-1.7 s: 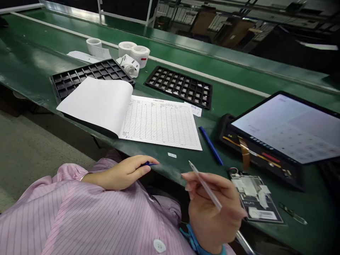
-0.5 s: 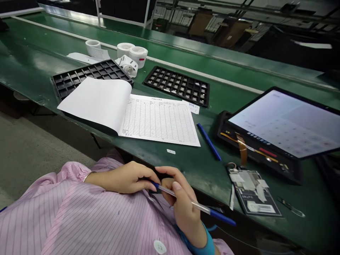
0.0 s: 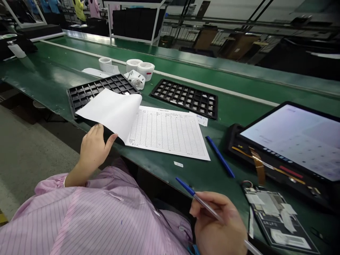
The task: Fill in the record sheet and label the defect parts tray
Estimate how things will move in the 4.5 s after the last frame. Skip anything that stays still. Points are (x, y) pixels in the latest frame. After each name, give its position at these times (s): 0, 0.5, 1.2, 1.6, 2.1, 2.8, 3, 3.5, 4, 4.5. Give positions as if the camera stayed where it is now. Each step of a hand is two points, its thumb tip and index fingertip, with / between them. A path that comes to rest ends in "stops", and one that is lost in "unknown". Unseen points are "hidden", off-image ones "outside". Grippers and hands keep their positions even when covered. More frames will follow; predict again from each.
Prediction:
clear ballpoint pen with blue ends: (220, 220) (227, 228) (233, 211) (246, 210) (230, 204) (224, 201) (224, 201) (224, 201) (222, 198) (220, 229)
blue pen cap: (185, 186) (188, 191) (193, 178) (234, 175) (213, 169) (196, 168) (196, 168) (197, 169) (196, 166) (186, 190)
white record sheet pad: (164, 132) (173, 131) (173, 132) (166, 131) stops
left hand: (116, 135)/(106, 129) (147, 131)/(145, 135) (149, 133)/(150, 136) (170, 156)/(171, 142) (170, 158)/(170, 143) (170, 158)/(168, 142) (170, 158)/(169, 143) (170, 158)/(168, 143) (169, 159)/(169, 143) (182, 194)/(187, 183)
right hand: (224, 202)/(202, 197) (227, 209)/(202, 203) (231, 192)/(206, 186) (254, 201)/(240, 187) (240, 196)/(220, 179) (226, 187)/(206, 177) (226, 187)/(206, 178) (227, 188)/(207, 178) (220, 182)/(212, 179) (220, 214)/(205, 207)

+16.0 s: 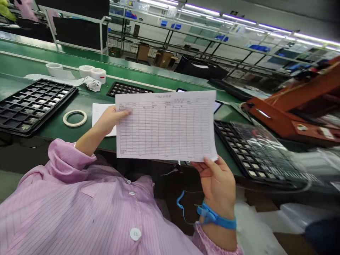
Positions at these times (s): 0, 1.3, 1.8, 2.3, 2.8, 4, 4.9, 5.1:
loose printed form sheet: (166, 126) (132, 149) (124, 143) (124, 145) (124, 148) (124, 135) (121, 131) (120, 131)
left hand: (133, 111)/(133, 109) (155, 124)/(148, 125) (134, 112)/(133, 115) (129, 112)/(127, 115) (127, 113)/(125, 117) (134, 134)/(130, 121) (127, 126)/(126, 115) (125, 127)/(127, 115)
right hand: (204, 156)/(206, 151) (153, 122)/(156, 127) (133, 114)/(137, 116) (127, 114)/(131, 116) (126, 115)/(129, 118) (132, 108)/(130, 110) (128, 122)/(128, 125) (128, 127)/(126, 129)

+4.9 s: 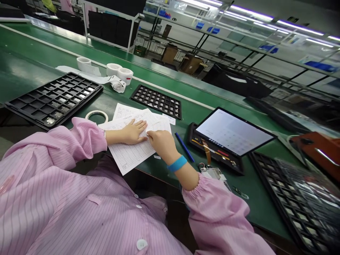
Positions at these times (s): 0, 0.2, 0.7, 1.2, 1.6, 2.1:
loose printed form sheet: (138, 142) (138, 141) (146, 126) stops
torn piece of printed paper: hidden hidden (170, 133) (165, 141) (164, 129) (182, 216)
left hand: (147, 138)/(148, 125) (145, 139)/(148, 126) (149, 135)/(153, 125) (149, 137)/(151, 125) (145, 132)/(151, 126) (149, 139)/(152, 127)
right hand: (150, 135)/(149, 138) (150, 142)/(146, 142) (171, 131)/(168, 130) (155, 129)/(154, 128) (154, 133)/(152, 136) (195, 192)/(194, 194)

